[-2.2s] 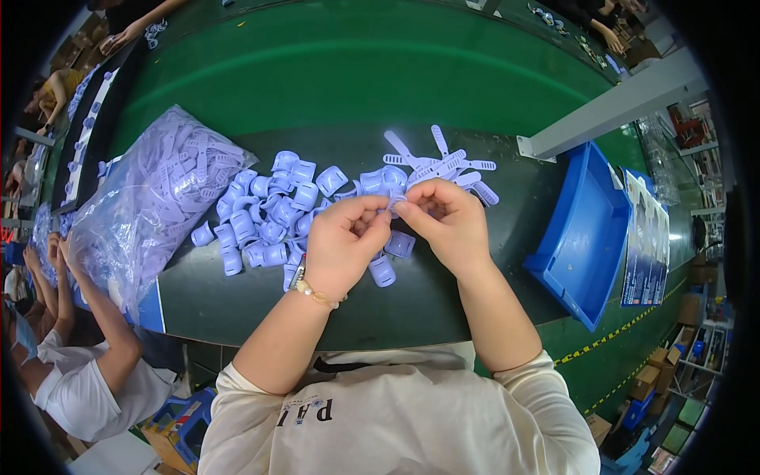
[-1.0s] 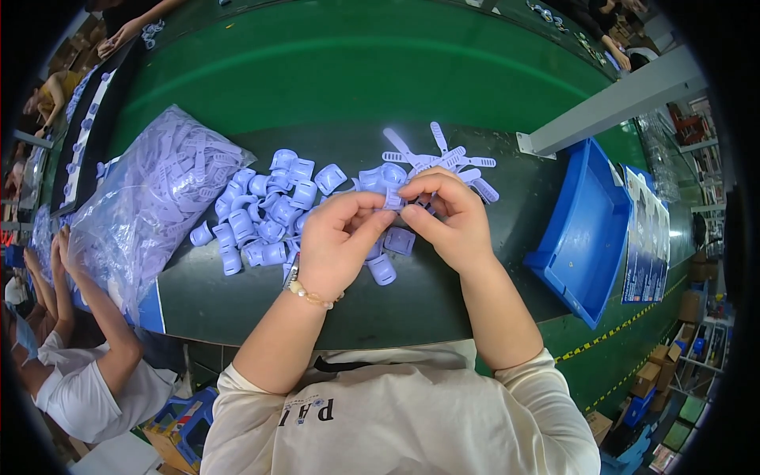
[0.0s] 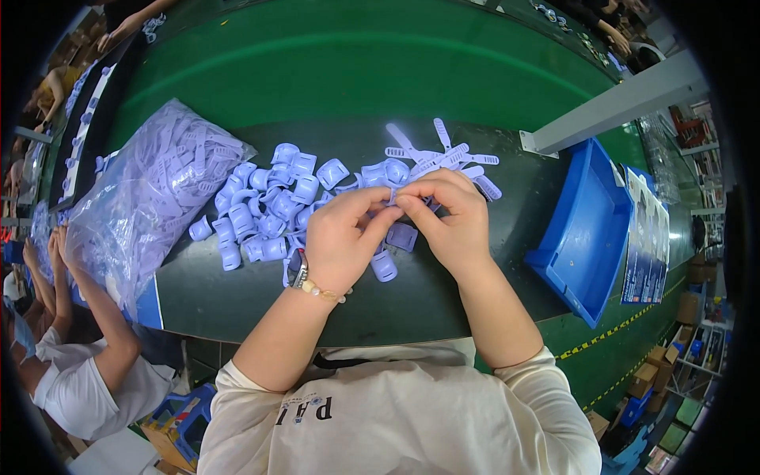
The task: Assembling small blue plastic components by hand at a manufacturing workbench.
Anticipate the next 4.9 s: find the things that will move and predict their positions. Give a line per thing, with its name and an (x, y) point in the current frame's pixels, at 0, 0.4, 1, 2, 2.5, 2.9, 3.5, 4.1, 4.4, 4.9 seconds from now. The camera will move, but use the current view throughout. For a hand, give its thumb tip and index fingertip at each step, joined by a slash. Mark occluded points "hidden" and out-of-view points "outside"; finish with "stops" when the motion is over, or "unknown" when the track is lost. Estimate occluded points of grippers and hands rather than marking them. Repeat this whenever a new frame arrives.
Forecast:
lavender plastic buckle with looped strap: (393, 197) (393, 199) (398, 196) (394, 200) (399, 197) (389, 193) (470, 160) (528, 176) (594, 219) (577, 217)
left hand: (393, 213)/(388, 199) (392, 210)/(387, 203) (387, 207)/(388, 200) (386, 208)/(388, 210) (390, 209)/(389, 205) (371, 193)/(381, 199) (365, 191)/(375, 179) (371, 200)/(383, 195) (376, 199)/(389, 196) (383, 207)/(389, 196)
right hand: (404, 198)/(407, 192) (405, 199)/(410, 194) (405, 194)/(410, 195) (404, 198)/(405, 200) (407, 194)/(403, 197) (396, 211)/(398, 187) (474, 169)/(475, 144) (534, 185)/(534, 164) (592, 219)/(600, 202) (480, 220)/(488, 200)

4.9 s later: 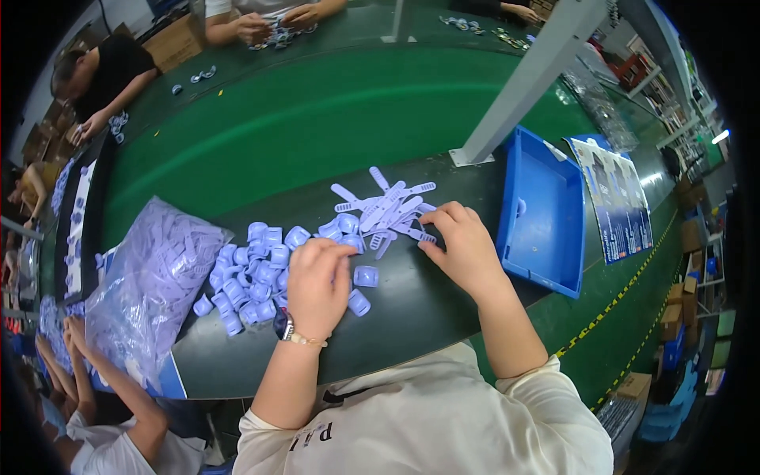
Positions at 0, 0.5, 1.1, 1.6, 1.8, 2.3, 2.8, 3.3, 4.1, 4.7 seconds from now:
curved lavender plastic buckle: (366, 277) (366, 279) (350, 244) (314, 236) (316, 236) (324, 244) (328, 245) (327, 242) (339, 243) (338, 241)
slotted lavender plastic strap: (413, 233) (414, 236) (401, 231) (369, 235) (369, 240) (369, 262) (377, 262) (355, 248) (360, 236) (357, 238)
left hand: (340, 256)/(342, 246) (366, 290)/(364, 265) (357, 264)/(339, 233) (292, 234)/(321, 222) (293, 234)/(325, 223) (300, 238)/(331, 229) (308, 238)/(334, 233) (306, 238)/(336, 228) (325, 246)/(337, 225) (320, 249)/(329, 224)
right hand: (427, 242)/(428, 223) (420, 240)/(418, 229) (402, 236)/(399, 226) (366, 221)/(362, 224) (368, 229)/(374, 239) (365, 233)/(376, 242) (371, 233)/(381, 239) (361, 254)/(364, 248) (370, 244)/(369, 237) (368, 246)/(365, 240)

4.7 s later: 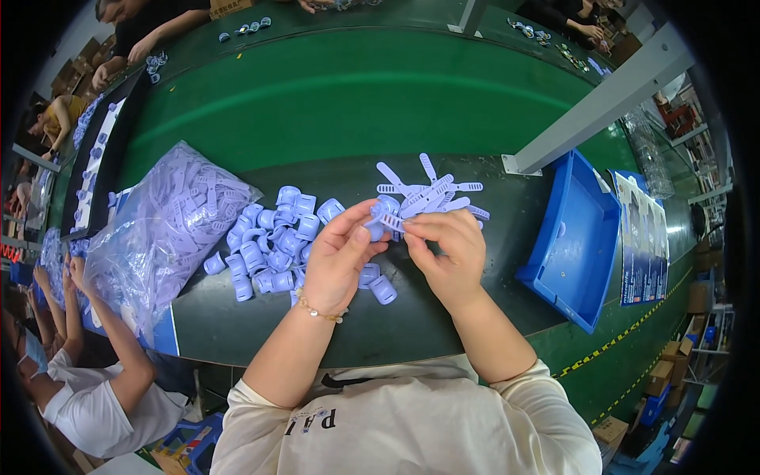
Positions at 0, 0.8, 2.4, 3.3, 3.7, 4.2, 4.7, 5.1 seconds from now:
curved lavender plastic buckle: (379, 223) (388, 225) (412, 212) (413, 217) (398, 216) (401, 234) (371, 246) (380, 237)
slotted lavender plastic strap: (400, 224) (402, 228) (427, 214) (428, 215) (416, 209) (411, 236) (383, 255) hidden
left hand: (360, 228)/(372, 203) (379, 242)/(379, 206) (400, 241)/(395, 201) (410, 250)/(403, 209) (392, 254)/(381, 221) (393, 263)/(387, 222) (383, 267)/(386, 223) (375, 254)/(377, 212)
right hand: (410, 235)/(411, 229) (400, 240)/(398, 219) (426, 225)/(422, 211) (426, 221)/(423, 218) (420, 216)/(418, 204) (411, 236)/(416, 232) (390, 265)/(383, 254) (390, 258)/(395, 252)

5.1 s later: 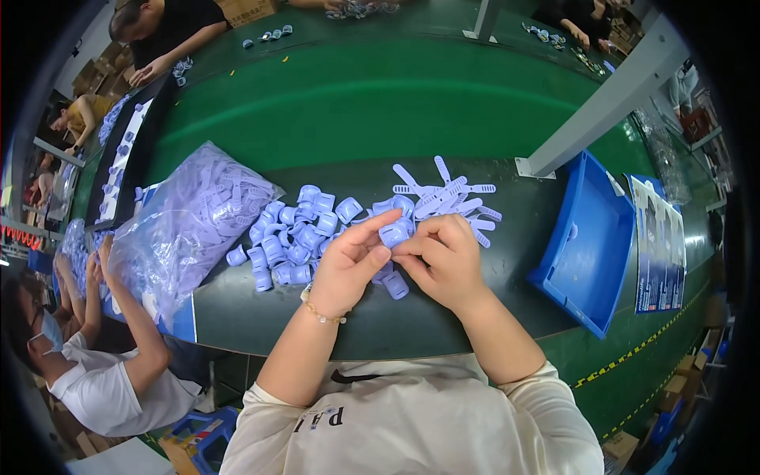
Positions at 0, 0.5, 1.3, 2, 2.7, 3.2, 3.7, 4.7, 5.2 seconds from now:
curved lavender plastic buckle: (393, 234) (392, 235) (401, 251) (427, 264) (403, 259) (399, 259) (386, 256) stops
slotted lavender plastic strap: hidden hidden (401, 271) (439, 238) (413, 240) (400, 239) (389, 247) (387, 240) (389, 241)
left hand: (388, 250)/(391, 211) (391, 249)/(395, 213) (386, 244)/(409, 234) (403, 255)/(421, 241) (398, 271)/(390, 221) (397, 270)/(385, 222) (388, 270)/(366, 212) (380, 263)/(374, 220) (382, 260)/(389, 226)
right hand: (403, 255)/(407, 249) (403, 251)/(409, 249) (406, 247)/(411, 245) (447, 226)/(456, 224) (414, 244)/(420, 228) (412, 244)/(415, 230) (400, 260)/(397, 242) (397, 269)/(392, 250) (403, 264)/(398, 247)

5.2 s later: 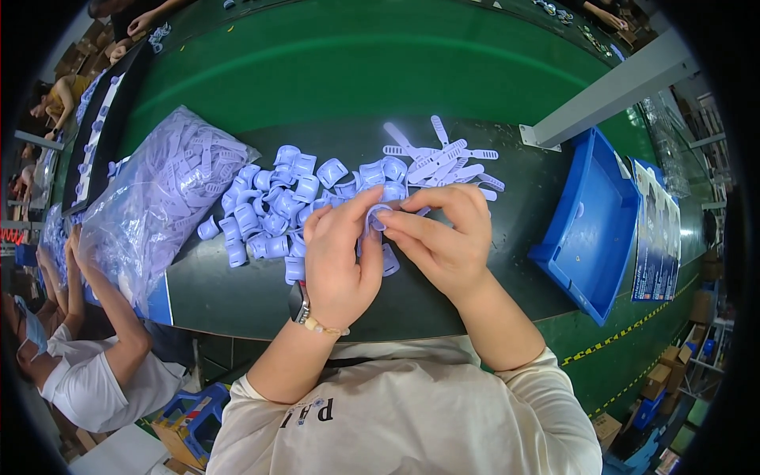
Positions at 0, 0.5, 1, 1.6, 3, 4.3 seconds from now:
curved lavender plastic buckle: (375, 220) (378, 220) (380, 222) (383, 249) (373, 251) (378, 234)
slotted lavender plastic strap: (378, 208) (380, 208) (384, 208) (388, 238) (367, 234) (363, 248)
left hand: (369, 230)/(379, 190) (366, 231)/(372, 187) (374, 239)/(376, 186) (361, 247)/(382, 219) (352, 263)/(360, 209) (320, 232)/(354, 254)
right hand: (394, 235)/(389, 216) (394, 234)/(390, 215) (397, 231)/(394, 214) (396, 247)/(387, 226) (389, 226)/(365, 215) (389, 248)/(378, 249)

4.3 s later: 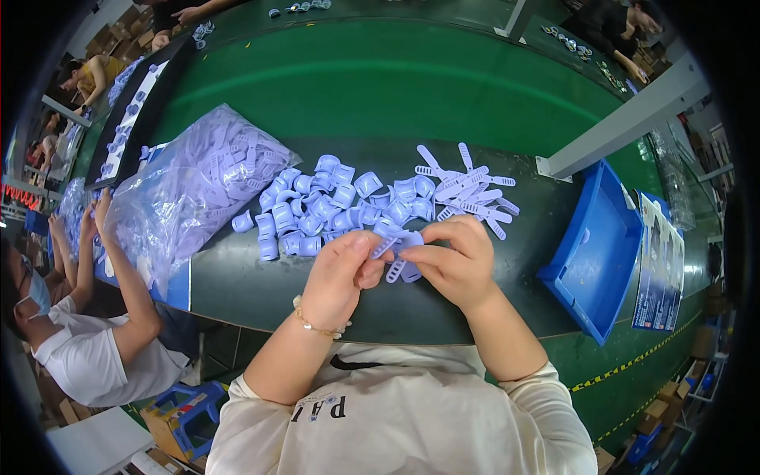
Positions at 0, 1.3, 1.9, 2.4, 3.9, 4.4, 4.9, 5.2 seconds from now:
curved lavender plastic buckle: (408, 241) (401, 241) (400, 241) (405, 241) (396, 241) (395, 246) (397, 246) (394, 231)
slotted lavender plastic strap: (394, 252) (408, 261) (403, 250) (404, 251) (396, 250) (396, 252) (398, 253) (399, 243)
left hand: (359, 234)/(386, 257) (395, 257)/(394, 249) (391, 259)/(389, 253) (392, 258)/(392, 254) (393, 257)/(385, 252) (395, 261)/(386, 260) (392, 265)/(389, 257) (387, 254)/(391, 246)
right hand: (416, 256)/(408, 254) (415, 263)/(419, 259) (407, 252)/(419, 243) (407, 244)/(413, 241) (405, 244)/(408, 242) (407, 252)/(409, 245) (405, 246)/(410, 243) (405, 241)/(408, 241)

